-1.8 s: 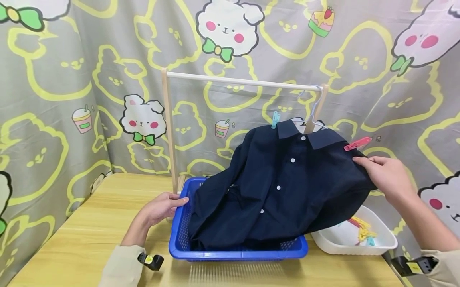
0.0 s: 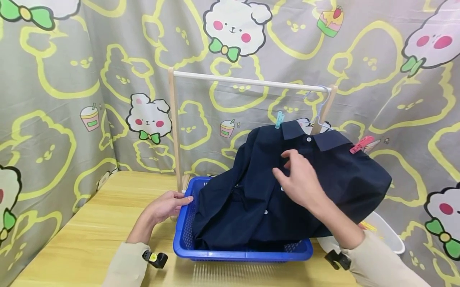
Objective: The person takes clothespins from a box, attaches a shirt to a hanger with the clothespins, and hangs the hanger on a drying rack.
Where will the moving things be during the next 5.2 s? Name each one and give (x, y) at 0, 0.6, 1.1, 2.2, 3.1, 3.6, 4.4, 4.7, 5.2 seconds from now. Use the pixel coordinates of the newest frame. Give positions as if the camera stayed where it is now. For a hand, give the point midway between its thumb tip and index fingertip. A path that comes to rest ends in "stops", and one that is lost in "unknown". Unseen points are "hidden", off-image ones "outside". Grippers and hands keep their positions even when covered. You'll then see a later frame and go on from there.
right hand: (280, 163) (234, 186) (218, 209) (229, 235) (241, 234) (241, 233) (243, 234) (245, 231) (247, 223)

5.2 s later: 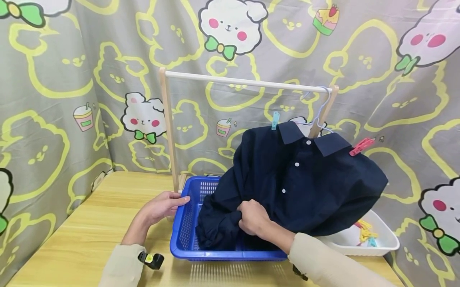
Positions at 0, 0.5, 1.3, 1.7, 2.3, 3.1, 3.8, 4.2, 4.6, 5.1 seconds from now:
navy button-up shirt: (290, 188) (292, 187) (296, 185) (297, 184) (302, 181) (309, 182) (320, 188) (320, 190) (319, 191) (318, 193)
blue plastic basket: (239, 226) (239, 225) (237, 225) (236, 225) (229, 225) (216, 226) (208, 231) (199, 236) (190, 236) (182, 236)
left hand: (189, 202) (189, 201) (187, 201) (185, 203) (178, 204) (164, 206) (157, 210) (144, 214) (134, 216) (126, 216)
right hand: (245, 222) (252, 203) (263, 186) (271, 177) (287, 166) (300, 161) (311, 166) (305, 168) (298, 179) (288, 196)

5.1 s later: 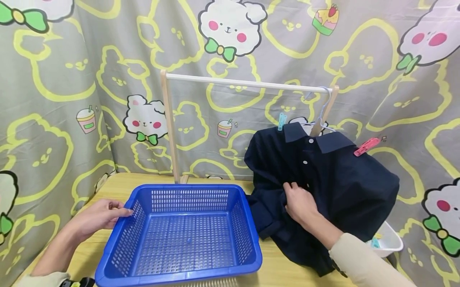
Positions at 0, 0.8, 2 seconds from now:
left hand: (128, 217) (136, 217) (138, 187)
right hand: (289, 196) (276, 219) (279, 214)

